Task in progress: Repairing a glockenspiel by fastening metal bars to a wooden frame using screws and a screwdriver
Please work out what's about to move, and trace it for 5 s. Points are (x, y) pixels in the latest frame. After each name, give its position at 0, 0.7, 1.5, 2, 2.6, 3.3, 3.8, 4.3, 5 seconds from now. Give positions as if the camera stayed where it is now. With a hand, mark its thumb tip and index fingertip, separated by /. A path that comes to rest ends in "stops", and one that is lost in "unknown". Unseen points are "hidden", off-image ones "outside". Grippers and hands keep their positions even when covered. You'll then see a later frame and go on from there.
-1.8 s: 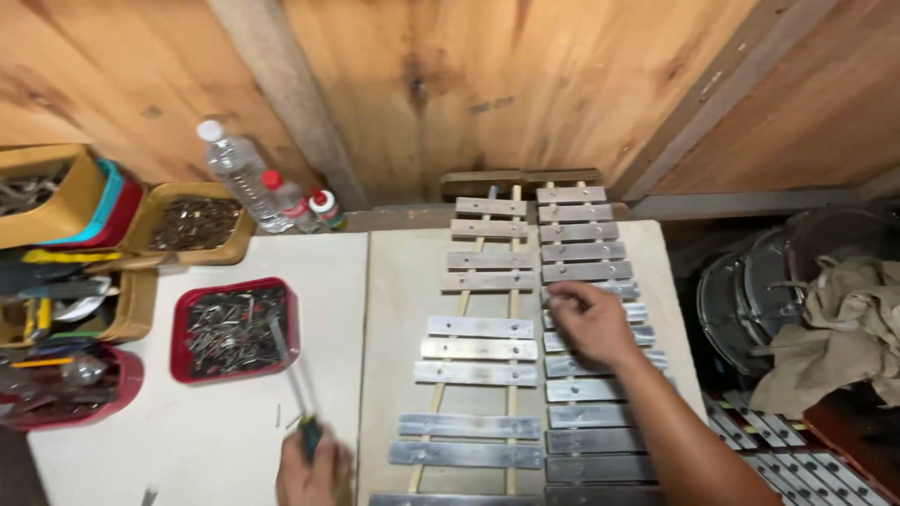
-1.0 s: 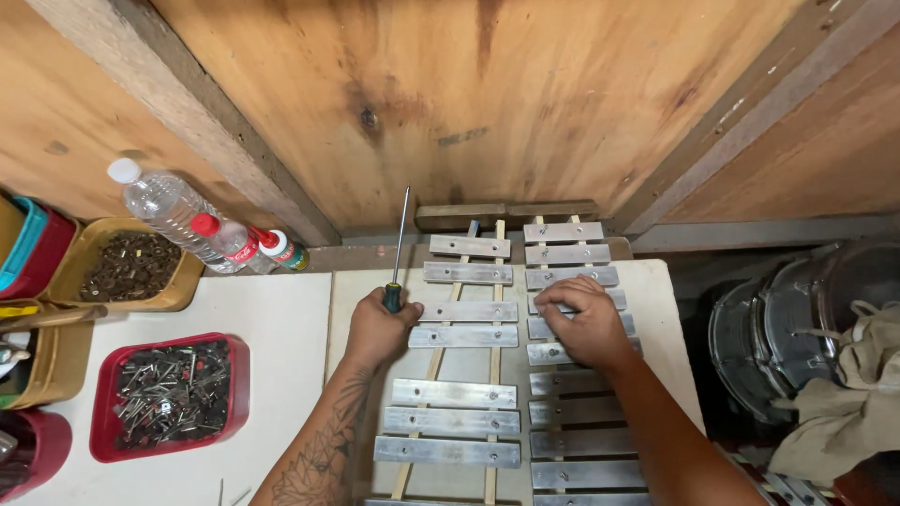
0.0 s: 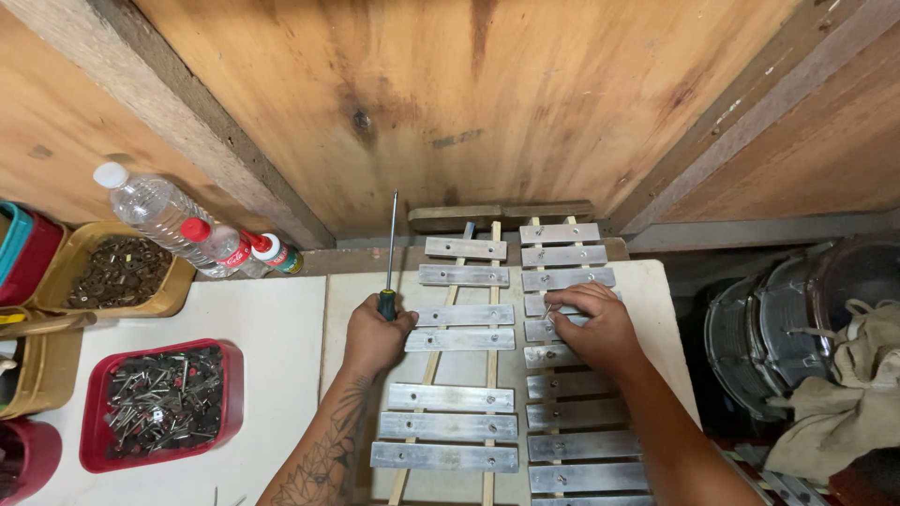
right hand: (555, 315)/(549, 299) (547, 311)/(546, 301) (547, 320)/(544, 301) (539, 312)/(534, 305) (541, 314)/(535, 306) (542, 316)/(536, 308) (539, 320)/(534, 313) (517, 333)/(513, 331) (515, 331)/(512, 329)

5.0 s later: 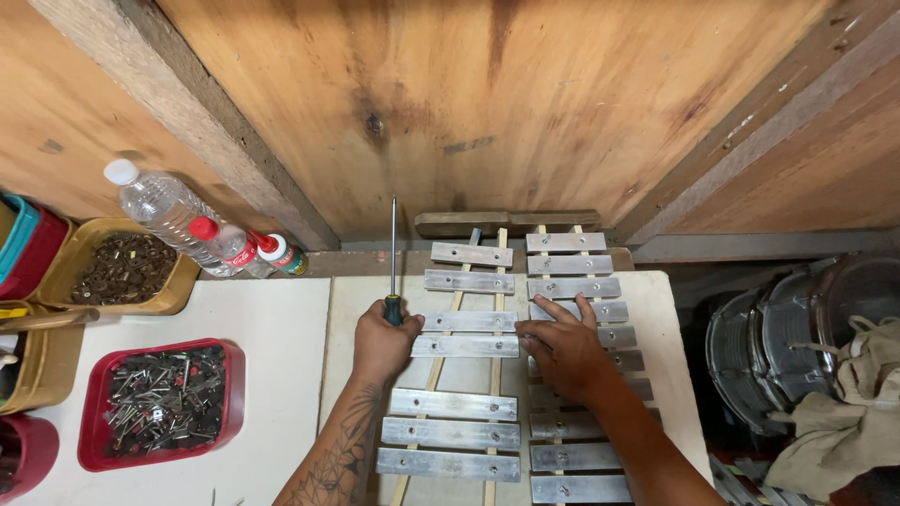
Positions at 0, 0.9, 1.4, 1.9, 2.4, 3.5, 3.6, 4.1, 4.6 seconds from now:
screwdriver with green and yellow handle: (392, 273) (373, 287) (371, 291) (371, 290) (411, 295) hidden hidden hidden hidden
left hand: (420, 318)/(406, 318) (399, 326)/(387, 332) (396, 330)/(383, 336) (396, 329)/(383, 336) (392, 353)/(383, 307) (487, 334)/(480, 325) (505, 323)/(499, 325) (523, 301)/(523, 310) (539, 313)/(535, 305)
right hand: (520, 339)/(516, 336) (509, 315)/(507, 305) (504, 318)/(501, 316) (502, 319)/(499, 317) (498, 318)/(498, 286) (501, 321)/(496, 300) (502, 324)/(499, 307) (489, 341)/(494, 294) (491, 346)/(497, 297)

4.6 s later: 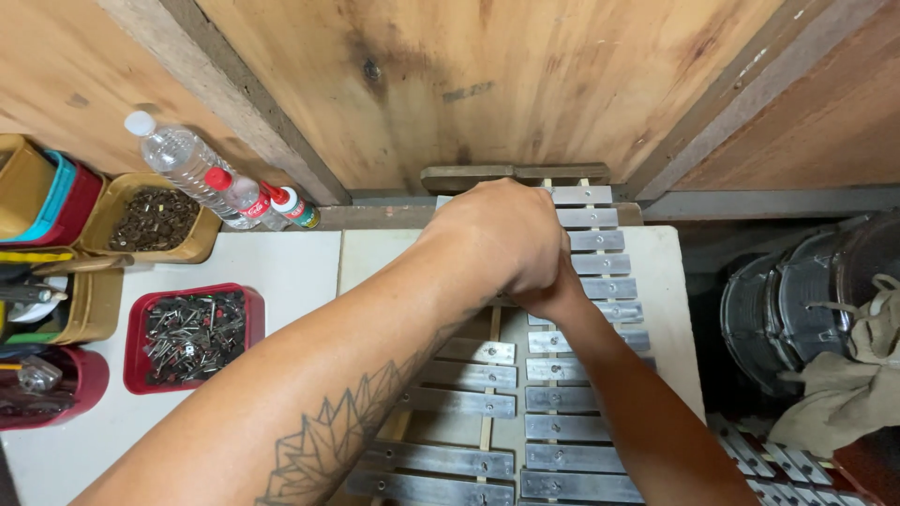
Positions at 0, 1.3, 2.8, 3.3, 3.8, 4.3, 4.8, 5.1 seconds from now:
left hand: (526, 255)/(526, 250) (508, 244)/(524, 243) (519, 236)/(522, 225) (537, 244)/(534, 255) (528, 238)/(531, 240) (537, 214)/(543, 230) (530, 220)/(529, 230) (528, 229)/(521, 237)
right hand: (494, 299)/(502, 252) (488, 283)/(509, 239) (498, 274)/(510, 250) (491, 270)/(502, 246) (496, 271)/(520, 222) (496, 272)/(514, 228) (501, 270)/(511, 233) (502, 273)/(511, 237)

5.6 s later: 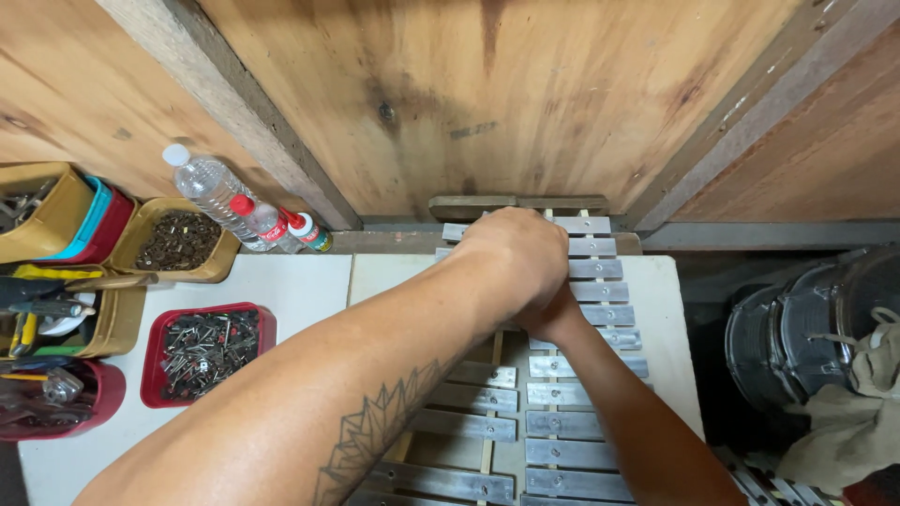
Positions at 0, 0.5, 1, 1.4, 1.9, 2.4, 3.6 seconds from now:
left hand: (537, 257)/(545, 268) (543, 264)/(543, 276) (531, 250)/(523, 257) (532, 255)/(531, 261) (538, 264)/(535, 274) (526, 267)/(518, 275) (428, 301)/(419, 288)
right hand: (509, 302)/(519, 267) (518, 348)/(527, 312) (516, 363)/(524, 327) (520, 366)/(528, 329) (508, 306)/(515, 270) (517, 308)/(523, 272) (529, 314)/(525, 302)

